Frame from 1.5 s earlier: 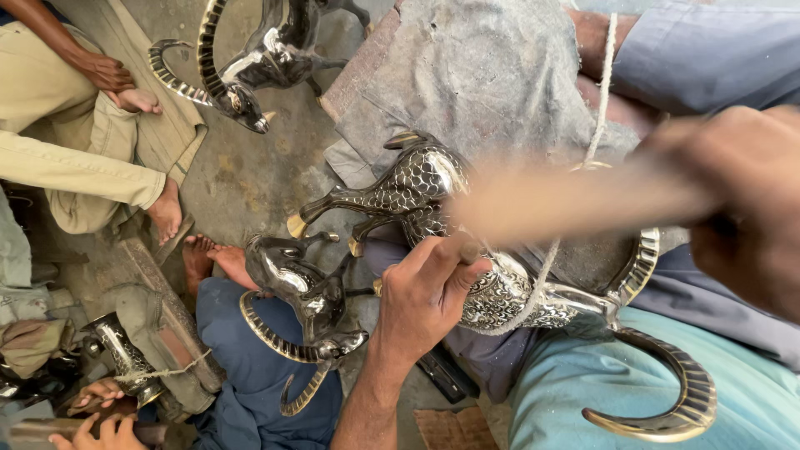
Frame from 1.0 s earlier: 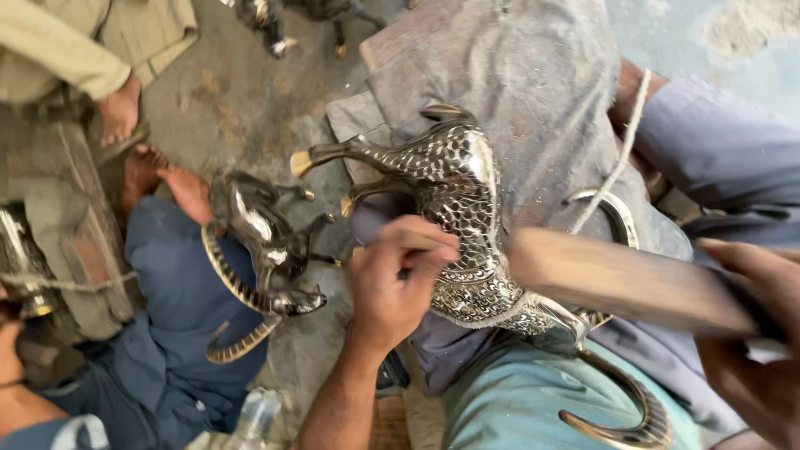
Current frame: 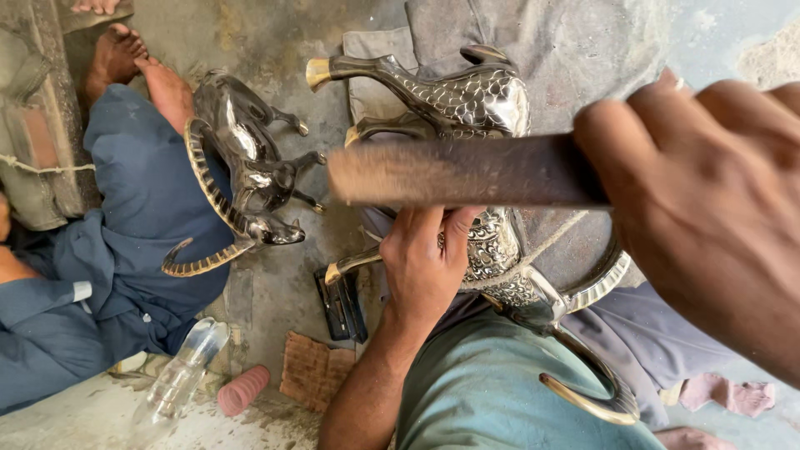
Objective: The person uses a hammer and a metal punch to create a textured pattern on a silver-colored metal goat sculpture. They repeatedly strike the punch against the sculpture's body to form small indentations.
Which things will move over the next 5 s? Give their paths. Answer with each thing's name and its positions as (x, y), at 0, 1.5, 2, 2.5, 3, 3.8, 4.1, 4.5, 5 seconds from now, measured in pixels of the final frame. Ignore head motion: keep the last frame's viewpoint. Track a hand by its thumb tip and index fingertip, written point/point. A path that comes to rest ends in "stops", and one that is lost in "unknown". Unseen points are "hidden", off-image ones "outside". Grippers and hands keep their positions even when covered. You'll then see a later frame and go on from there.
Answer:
wooden bar mallet: (488, 171) (477, 144) (468, 159) (453, 151) (436, 111) (459, 174) (498, 179) (542, 137) (532, 167)
left hand: (472, 203)/(458, 189) (477, 209)/(459, 202) (472, 208)/(455, 195) (471, 212)/(459, 196) (469, 212)/(459, 198) (470, 214)/(457, 204) (463, 216)/(453, 204) (480, 217)/(469, 179) (482, 216)/(469, 188)
right hand: (593, 181)/(604, 124) (597, 158)/(571, 66) (612, 168)/(582, 84) (605, 172)/(588, 106) (585, 170)/(586, 100) (597, 191)/(586, 132) (618, 203)/(612, 145) (603, 206)/(641, 149) (630, 220)/(646, 152)

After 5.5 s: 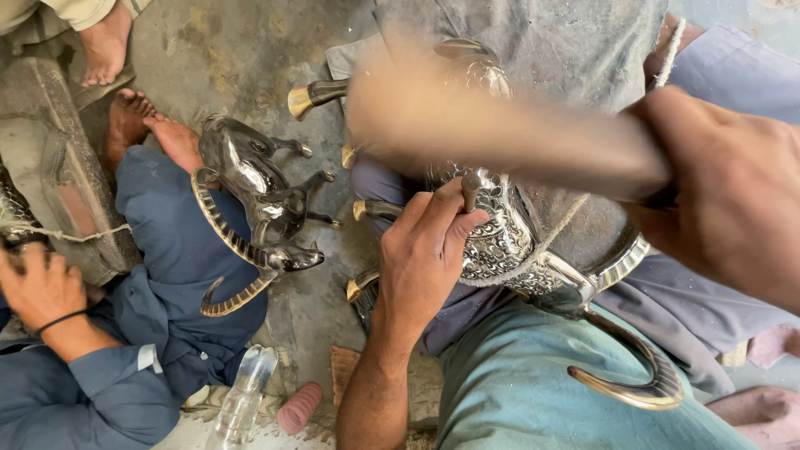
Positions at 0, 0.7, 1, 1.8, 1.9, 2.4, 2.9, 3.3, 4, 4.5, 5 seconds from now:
wooden bar mallet: (525, 135) (509, 171) (510, 142) (764, 149) (724, 150) (735, 101) (754, 83) (638, 134) (770, 70) (626, 151) (622, 150)
metal punch: (470, 190) (467, 210) (469, 200) (451, 182) (462, 183) (507, 173) (500, 178) (500, 180) (503, 182) (498, 187) (493, 191)
left hand: (485, 212)/(469, 184) (483, 214)/(470, 182) (482, 215)/(469, 187) (477, 200)/(455, 156) (496, 195)/(476, 158) (519, 193)/(515, 156) (514, 198)/(507, 161) (514, 199)/(509, 166) (517, 200)/(511, 169) (515, 201)/(510, 165) (509, 206)/(505, 175)
right hand: (633, 188)/(639, 125) (614, 187)/(626, 131) (619, 190)/(639, 121) (690, 235)/(743, 202) (687, 229)/(744, 195) (677, 188)/(707, 136) (693, 168)/(700, 109) (707, 164)/(708, 102) (688, 165)/(695, 111) (708, 166)/(710, 100) (702, 160)/(709, 102)

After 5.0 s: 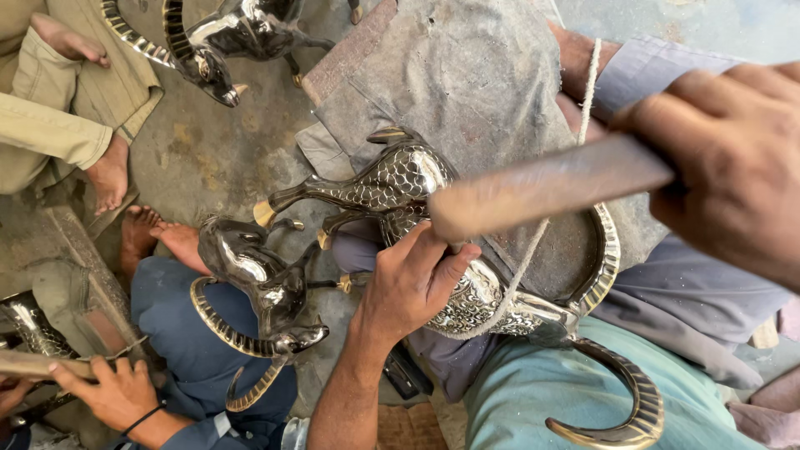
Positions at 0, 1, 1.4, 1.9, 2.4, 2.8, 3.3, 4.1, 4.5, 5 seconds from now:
wooden bar mallet: (562, 185) (557, 179) (613, 150) (547, 196) (611, 206) (727, 172) (576, 109) (573, 96) (512, 148) (587, 146)
metal punch: (456, 246) (446, 242) (450, 239) (459, 239) (494, 227) (354, 260) (424, 237) (456, 227) (458, 221) (381, 243)
left hand: (475, 257)/(464, 229) (472, 253)/(456, 230) (474, 242)/(456, 229) (485, 243)/(465, 220) (497, 250)/(486, 217) (379, 260)/(366, 244) (452, 252)/(428, 231) (473, 243)/(447, 216) (472, 242)/(449, 213) (417, 250)/(401, 239)
right hand: (637, 180)/(623, 131) (658, 189)/(630, 129) (640, 210)/(673, 159) (661, 207)/(655, 144) (695, 229)/(704, 194) (688, 224)/(719, 201) (610, 236)/(634, 182) (591, 200)/(623, 135) (592, 197)/(611, 146) (618, 206)/(654, 159)

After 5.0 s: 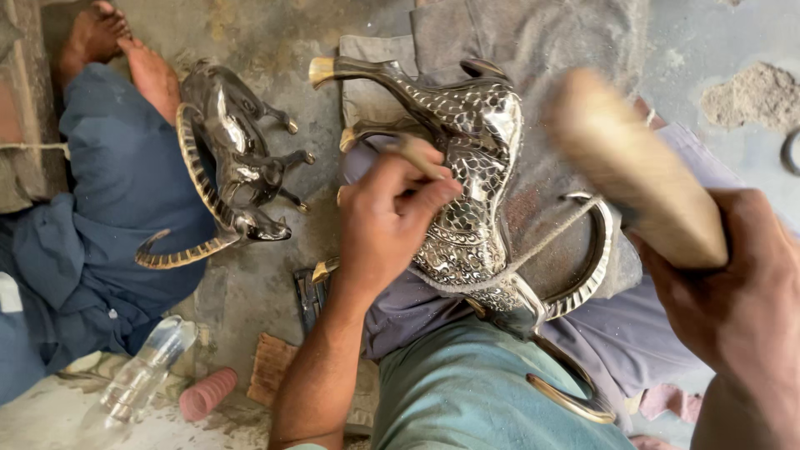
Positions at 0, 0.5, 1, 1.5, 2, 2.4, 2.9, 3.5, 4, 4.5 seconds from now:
wooden bar mallet: (640, 172) (730, 180) (473, 141) (564, 187) (519, 107) (519, 120) (497, 170) (503, 155) (487, 176) (485, 174)
metal punch: (422, 162) (424, 167) (434, 191) (445, 186) (456, 181) (453, 185) (452, 199) (454, 197) hidden hidden
left hand: (455, 184)/(442, 169) (448, 190)/(436, 165) (449, 195)/(439, 184) (459, 194)/(452, 177) (466, 204)/(458, 173) (462, 206)/(453, 184) (461, 209)/(455, 186) (460, 213)/(462, 179) (463, 213)/(467, 167) (461, 208)/(462, 176)
right hand: (635, 234)/(688, 207) (639, 242)/(677, 216) (582, 136)/(564, 66) (634, 198)/(654, 151) (592, 219)/(642, 161) (602, 228)/(636, 160) (600, 232)/(625, 174) (594, 242)/(614, 190) (584, 227)/(605, 182) (574, 234)/(602, 186)

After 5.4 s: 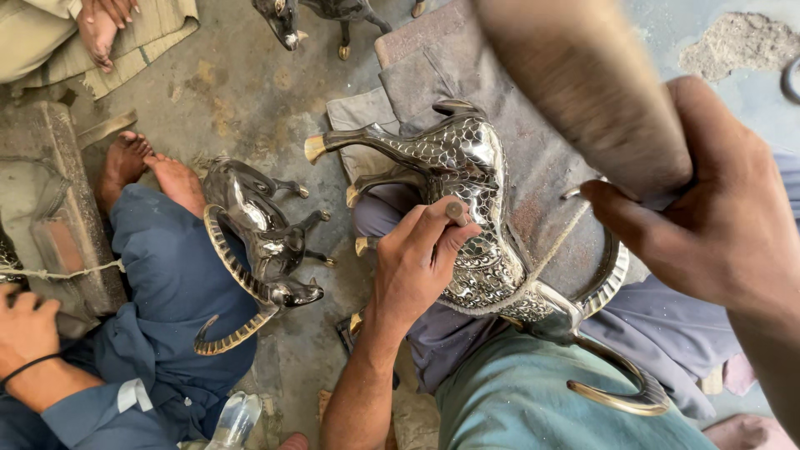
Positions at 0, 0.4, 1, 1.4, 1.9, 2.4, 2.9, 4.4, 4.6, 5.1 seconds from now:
wooden bar mallet: (594, 87) (508, 134) (499, 179) (485, 193) (477, 201) (509, 159) (545, 179) (498, 194) (497, 194) (588, 77)
metal punch: (458, 214) (461, 213) (459, 222) (461, 221) (464, 219) (466, 218) (435, 201) hidden hidden (464, 193)
left hand: (476, 226)/(460, 202) (476, 227)/(462, 206) (474, 230)/(465, 212) (469, 235)/(465, 213) (471, 233)/(467, 207) (472, 236)/(474, 201) (464, 219)/(454, 198) (475, 227)/(470, 208) (475, 225)/(467, 206) (480, 214)/(466, 181)
right hand: (591, 196)/(625, 135) (601, 188)/(602, 131) (601, 202)/(591, 143) (599, 217)/(583, 154) (596, 217)/(577, 160) (586, 214)/(584, 166) (617, 211)/(623, 162) (596, 212)/(604, 165) (605, 208)/(604, 168) (582, 175)/(615, 115)

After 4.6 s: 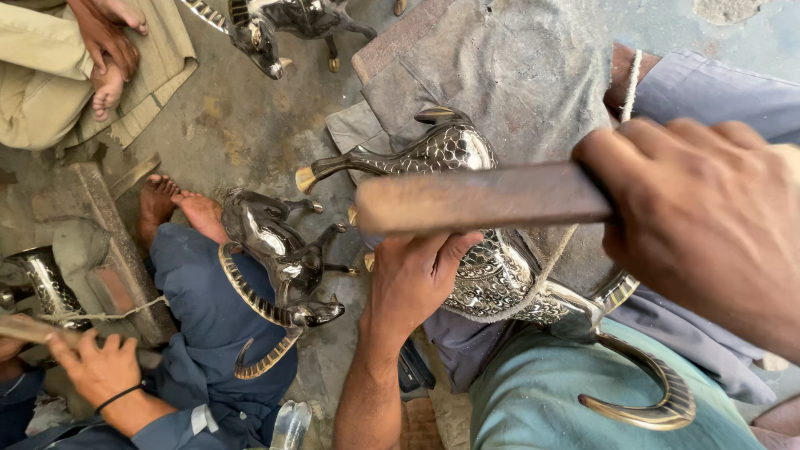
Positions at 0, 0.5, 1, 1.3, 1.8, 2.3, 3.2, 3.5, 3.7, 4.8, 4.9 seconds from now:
wooden bar mallet: (494, 199) (566, 71) (499, 142) (486, 146) (476, 165) (617, 154) (734, 86) (608, 120) (659, 10) (547, 150) (556, 142)
metal punch: hidden (459, 204) (459, 207) (456, 207) (454, 213) (392, 224) (432, 217) (454, 228) (447, 230) stops
left hand: (476, 232)/(466, 213) (477, 223)/(459, 191) (478, 225)/(459, 204) (476, 224)/(457, 209) (474, 225)/(456, 201) (429, 231)/(411, 221) (455, 233)/(440, 214) (473, 242)/(449, 219) (468, 243)/(445, 220) (464, 242)/(447, 234) (464, 247)/(446, 226)
right hand: (610, 200)/(604, 158) (574, 175)/(601, 107) (607, 165)/(612, 118) (604, 183)/(604, 134) (604, 196)/(601, 149) (651, 230)/(674, 190) (765, 164)/(754, 99) (728, 126)/(652, 71) (732, 131)/(646, 75) (655, 115)/(566, 85) (651, 110)/(563, 79)

